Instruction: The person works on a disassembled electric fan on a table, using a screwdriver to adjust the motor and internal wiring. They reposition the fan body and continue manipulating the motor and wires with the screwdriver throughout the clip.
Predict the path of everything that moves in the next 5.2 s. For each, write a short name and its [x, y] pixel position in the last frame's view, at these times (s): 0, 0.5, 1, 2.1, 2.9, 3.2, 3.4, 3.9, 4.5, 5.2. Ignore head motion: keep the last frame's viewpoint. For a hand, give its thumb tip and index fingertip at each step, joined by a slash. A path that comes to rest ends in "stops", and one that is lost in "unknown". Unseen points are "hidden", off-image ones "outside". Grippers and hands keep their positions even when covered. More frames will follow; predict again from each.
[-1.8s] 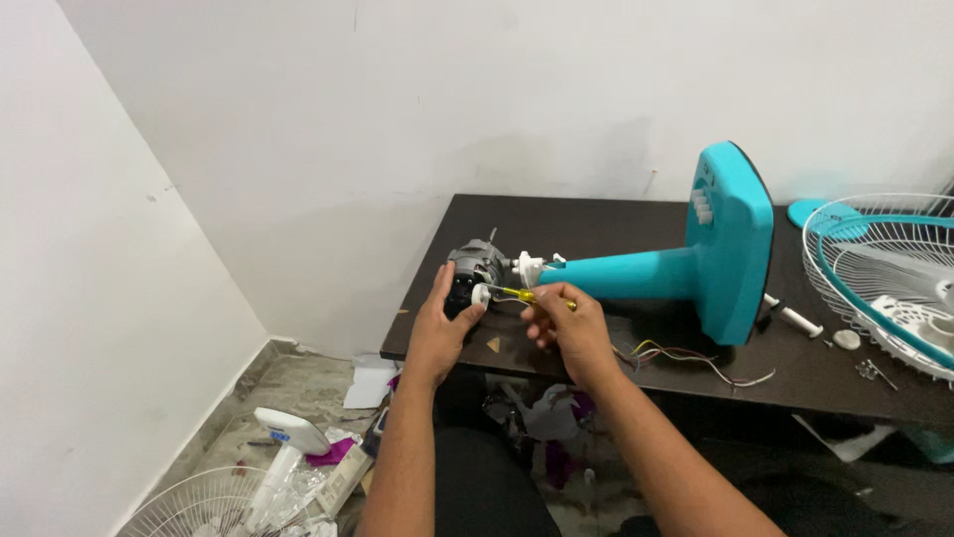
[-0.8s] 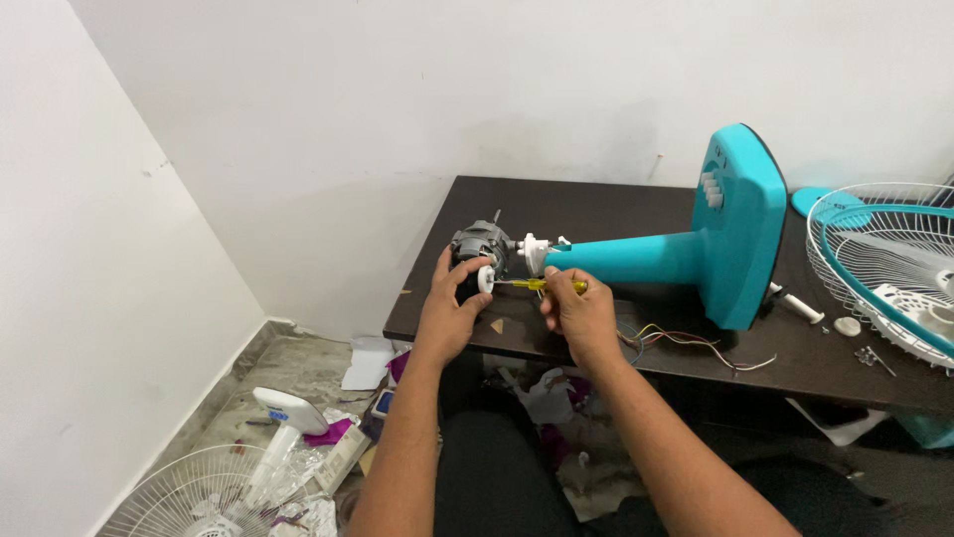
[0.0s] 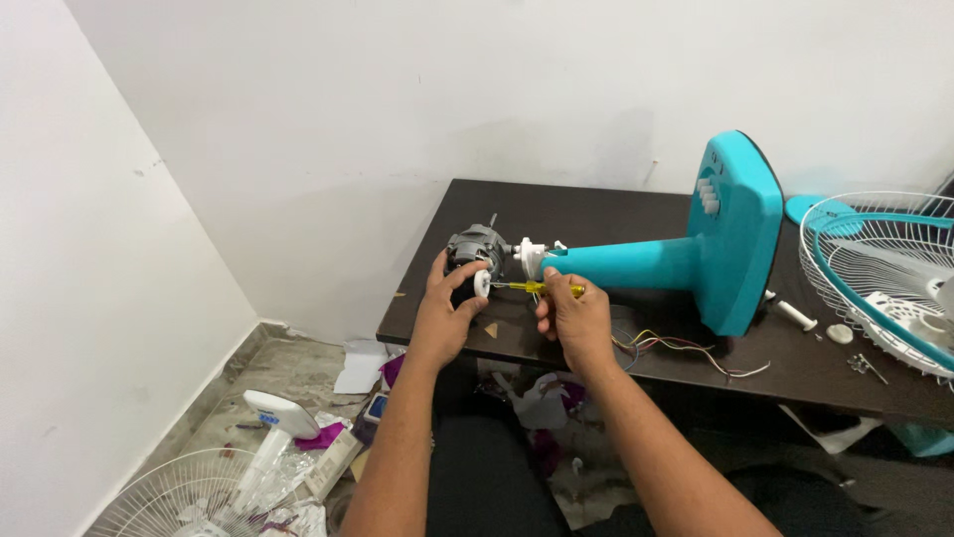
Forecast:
yellow-handled screwdriver: [537, 288] [532, 289] [534, 289] [541, 286] [537, 283] [538, 275] [542, 269] [537, 282] stops
left hand: [486, 306]/[486, 265] [485, 306]/[484, 264] [486, 304]/[488, 265] [490, 303]/[488, 262] [485, 291]/[482, 263] [487, 288]/[486, 259] [483, 275]/[488, 255] [483, 284]/[484, 264] [489, 296]/[480, 273] [486, 302]/[484, 266]
right hand: [550, 271]/[547, 298] [543, 273]/[542, 294] [556, 272]/[538, 287] [541, 284]/[552, 280] [549, 271]/[561, 264] [548, 272]/[559, 263] [563, 258]/[557, 268] [554, 268]/[595, 243] [563, 272]/[582, 250] [558, 272]/[558, 261]

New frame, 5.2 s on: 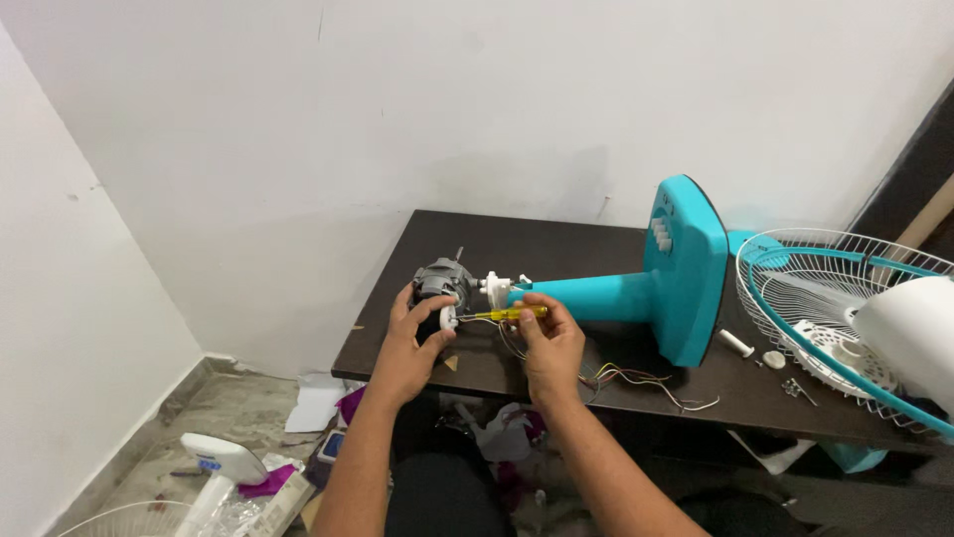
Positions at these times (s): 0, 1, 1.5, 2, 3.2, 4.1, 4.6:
right hand: [523, 305]/[523, 294] [511, 307]/[515, 294] [498, 319]/[504, 308] [503, 322]/[496, 319] [516, 310]/[516, 314] [507, 318]/[516, 313] [509, 318]/[514, 315]

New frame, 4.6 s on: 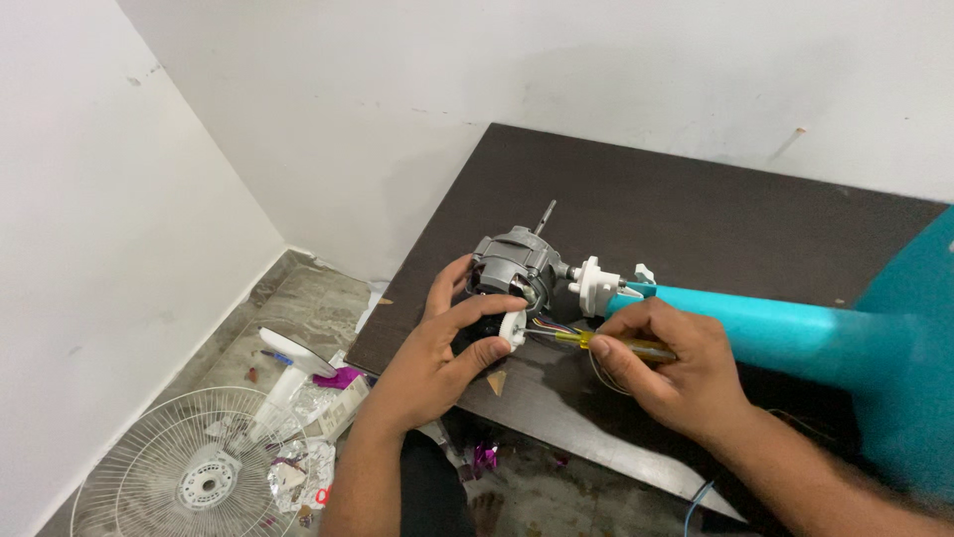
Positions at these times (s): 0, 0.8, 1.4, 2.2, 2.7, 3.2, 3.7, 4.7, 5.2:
right hand: [598, 345]/[608, 338] [603, 334]/[607, 334] [590, 348]/[597, 342] [600, 343]/[595, 338] [594, 359]/[597, 345] [596, 366]/[584, 339] [591, 364]/[590, 339] [602, 343]/[587, 337] [589, 359]/[589, 335]

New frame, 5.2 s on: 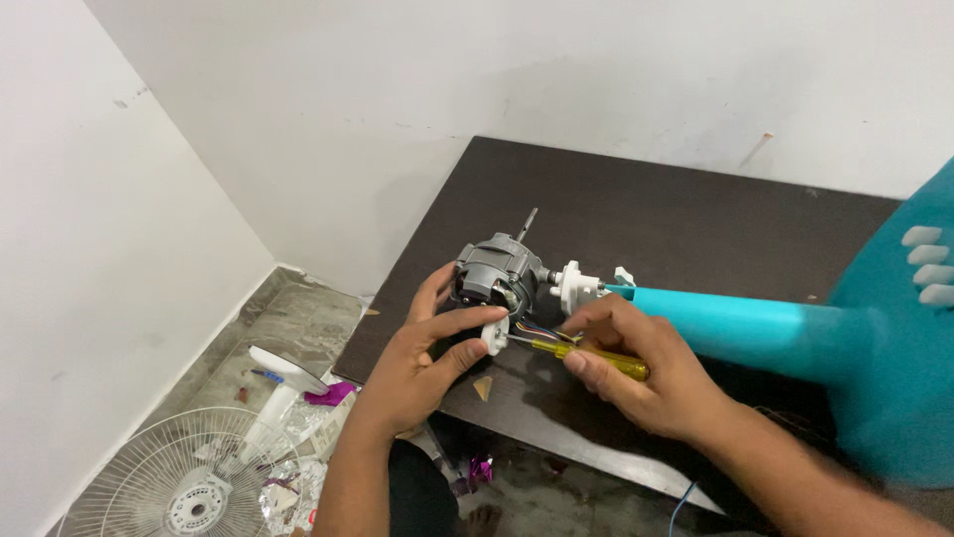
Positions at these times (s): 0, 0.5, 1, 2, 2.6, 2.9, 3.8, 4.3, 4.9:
left hand: [491, 349]/[499, 310] [496, 352]/[495, 301] [492, 341]/[495, 307] [493, 337]/[492, 307] [494, 349]/[488, 301] [495, 341]/[482, 285] [503, 353]/[502, 305] stops
right hand: [569, 364]/[568, 340] [569, 346]/[556, 338] [567, 353]/[542, 339] [577, 361]/[556, 349] [569, 371]/[560, 344] [569, 371]/[558, 344] [576, 349]/[578, 337] [578, 362]/[570, 347] [569, 361]/[555, 341]

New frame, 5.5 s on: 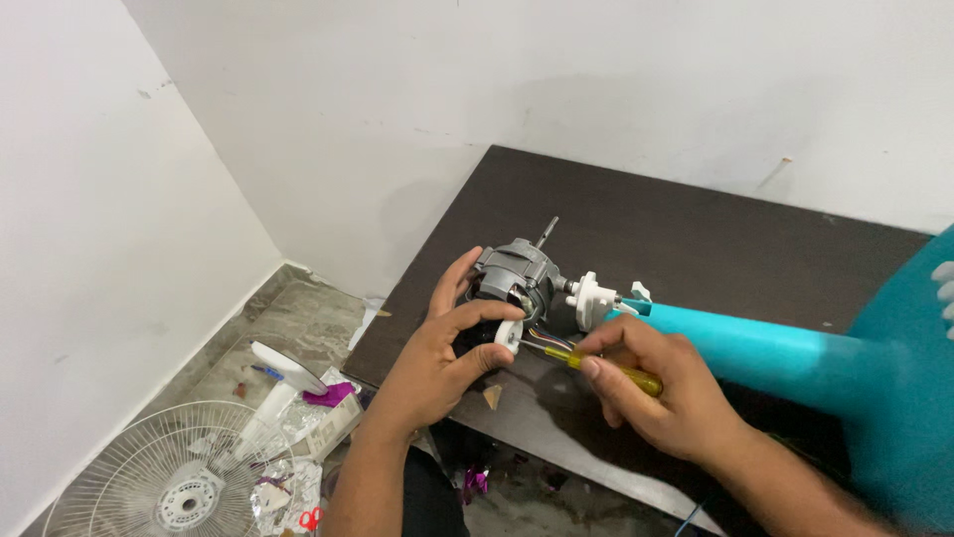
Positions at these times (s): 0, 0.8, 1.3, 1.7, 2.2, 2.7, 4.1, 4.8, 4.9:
right hand: [585, 370]/[581, 355] [587, 373]/[570, 348] [584, 383]/[568, 355] [583, 375]/[575, 355] [584, 372]/[575, 353] [579, 380]/[569, 355] [579, 392]/[564, 363] [591, 374]/[582, 338] [591, 365]/[577, 349]

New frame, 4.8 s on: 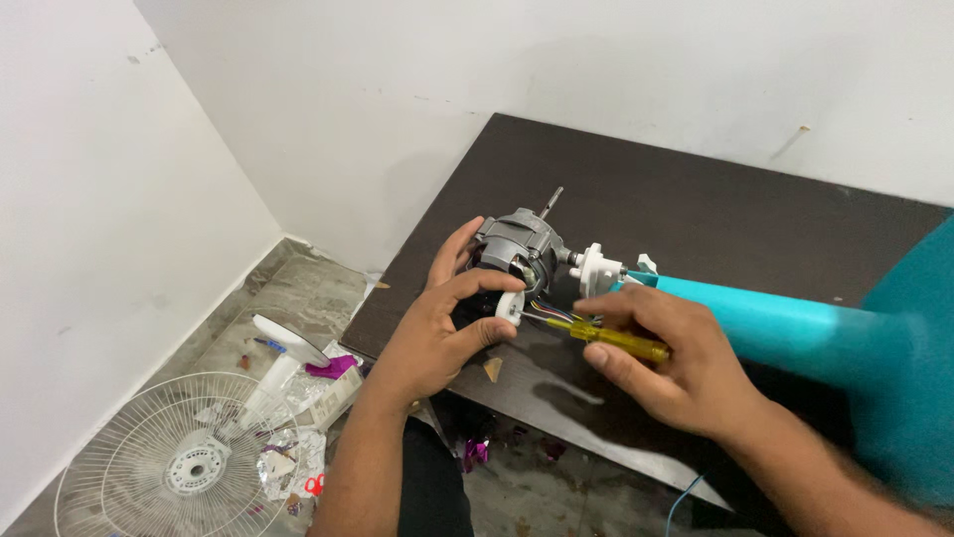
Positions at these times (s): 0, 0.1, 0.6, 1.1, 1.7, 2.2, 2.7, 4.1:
right hand: [596, 349]/[588, 313] [596, 341]/[582, 325] [592, 340]/[582, 326] [591, 344]/[579, 323] [583, 336]/[568, 323] [592, 330]/[583, 324] [586, 353]/[576, 326] [587, 339]/[574, 319]

